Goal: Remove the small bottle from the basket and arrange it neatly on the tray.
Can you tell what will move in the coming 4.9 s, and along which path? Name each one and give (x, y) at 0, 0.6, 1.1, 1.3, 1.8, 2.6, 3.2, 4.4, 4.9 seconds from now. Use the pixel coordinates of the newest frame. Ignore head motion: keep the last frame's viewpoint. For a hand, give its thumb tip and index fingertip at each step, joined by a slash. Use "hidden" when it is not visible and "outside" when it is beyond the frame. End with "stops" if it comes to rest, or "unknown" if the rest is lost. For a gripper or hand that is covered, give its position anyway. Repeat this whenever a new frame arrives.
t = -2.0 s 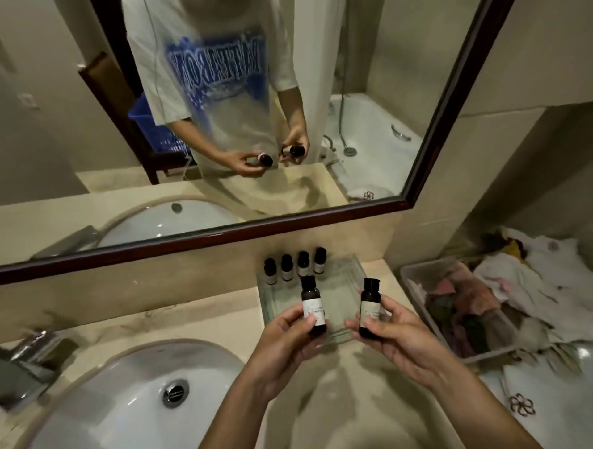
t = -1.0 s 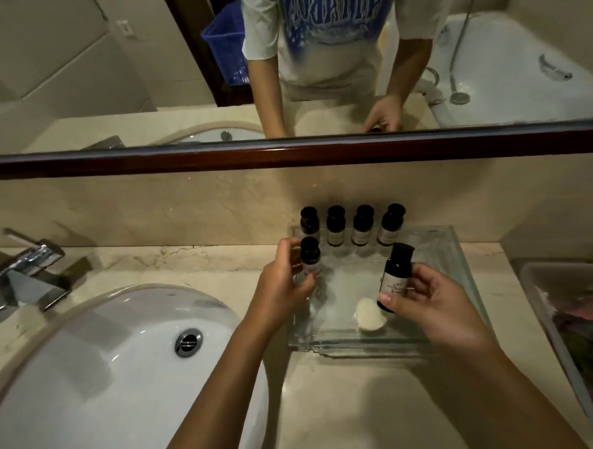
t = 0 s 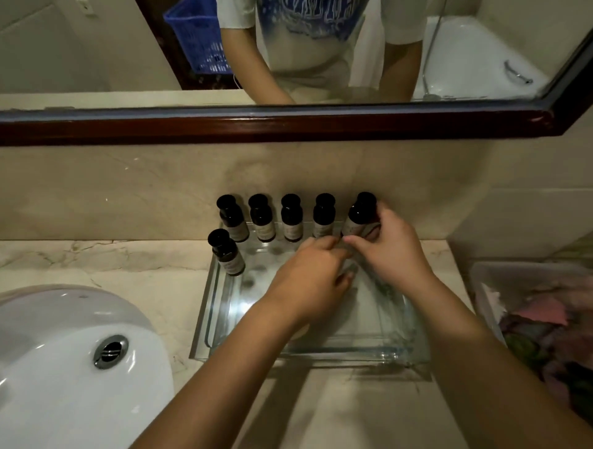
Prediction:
left hand: (353, 263)/(356, 239) (358, 265)/(362, 236) (358, 270)/(360, 233) (360, 268)/(359, 231) (332, 279)/(337, 268) (240, 263)/(230, 241) (239, 259)/(234, 235) (126, 421)/(135, 368) unknown
right hand: (341, 231)/(355, 207) (347, 232)/(359, 211) (348, 232)/(360, 212) (347, 232)/(360, 210) (372, 245)/(385, 222) (229, 264)/(233, 242) (229, 260)/(233, 239) (355, 377)/(341, 327) unknown

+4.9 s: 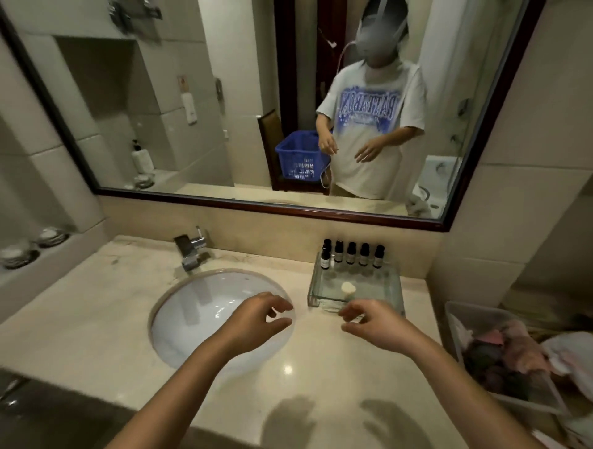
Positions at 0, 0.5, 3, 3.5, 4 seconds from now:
right hand: (340, 323)/(336, 314) outside unknown

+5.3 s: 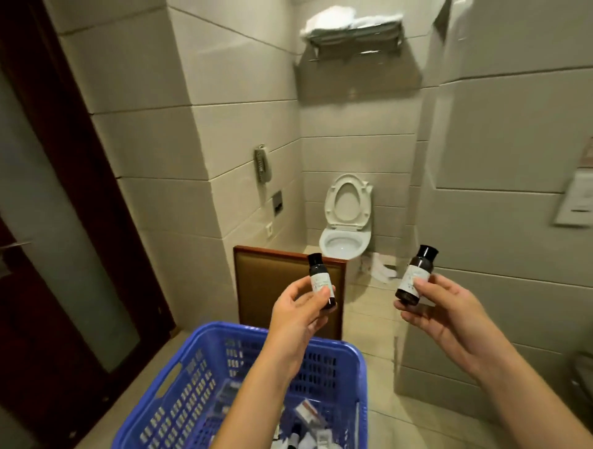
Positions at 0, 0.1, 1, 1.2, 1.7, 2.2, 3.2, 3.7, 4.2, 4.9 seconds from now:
small dark bottle with white label: (322, 281) (362, 281) hidden hidden hidden hidden hidden hidden hidden hidden
small dark bottle with white label: (416, 276) (475, 282) hidden hidden hidden hidden hidden hidden hidden hidden
left hand: (329, 289)/(323, 277) (370, 290)/(361, 275) unknown
right hand: (420, 295)/(401, 276) (477, 300)/(452, 280) unknown

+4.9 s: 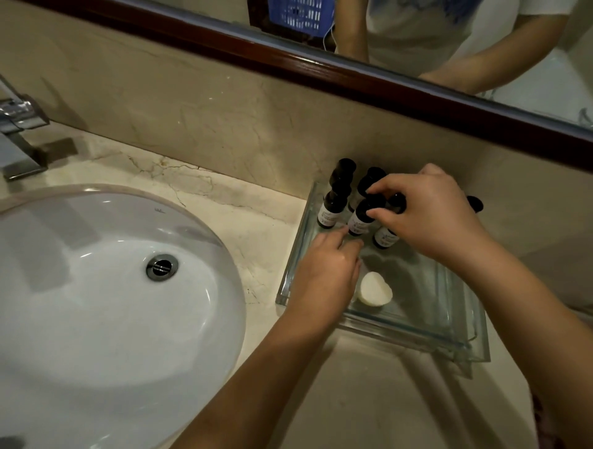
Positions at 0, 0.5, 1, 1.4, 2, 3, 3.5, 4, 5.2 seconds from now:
small dark bottle with white label: (386, 233) (386, 233) (386, 233) (386, 233) (386, 233) (391, 222) (395, 222) (402, 223) (402, 223)
left hand: (353, 267)/(353, 246) (355, 265)/(354, 247) (350, 269)/(353, 245) (348, 272)/(353, 246) (385, 264)/(382, 252) (367, 259)/(382, 260) (368, 257)/(383, 257) (364, 261)/(373, 257) (252, 375)/(267, 340)
right hand: (366, 204)/(363, 177) (363, 207)/(361, 180) (363, 211)/(360, 182) (363, 218)/(360, 178) (400, 244)/(411, 225) (378, 236)/(386, 221) (380, 236)/(385, 220) (400, 246)/(411, 224) (497, 355)/(482, 323)

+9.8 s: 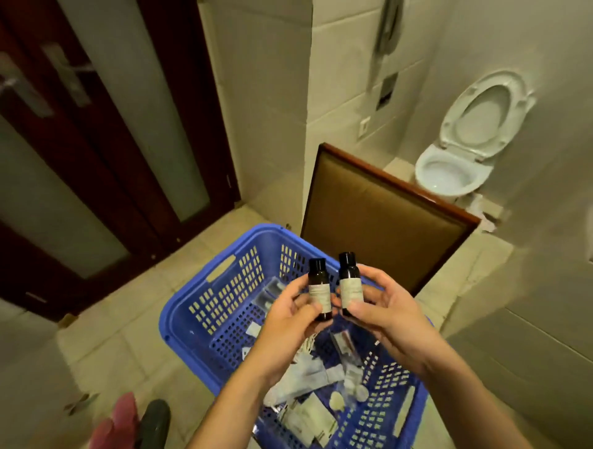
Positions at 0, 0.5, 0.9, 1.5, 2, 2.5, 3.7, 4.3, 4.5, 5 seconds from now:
small dark bottle with beige label: (320, 290) (424, 346) outside hidden hidden hidden hidden hidden hidden hidden
small dark bottle with beige label: (350, 284) (482, 400) outside hidden hidden hidden hidden hidden hidden hidden
left hand: (321, 302)/(326, 277) (420, 347)/(436, 347) outside unknown
right hand: (352, 317)/(343, 269) (433, 420)/(480, 365) outside unknown

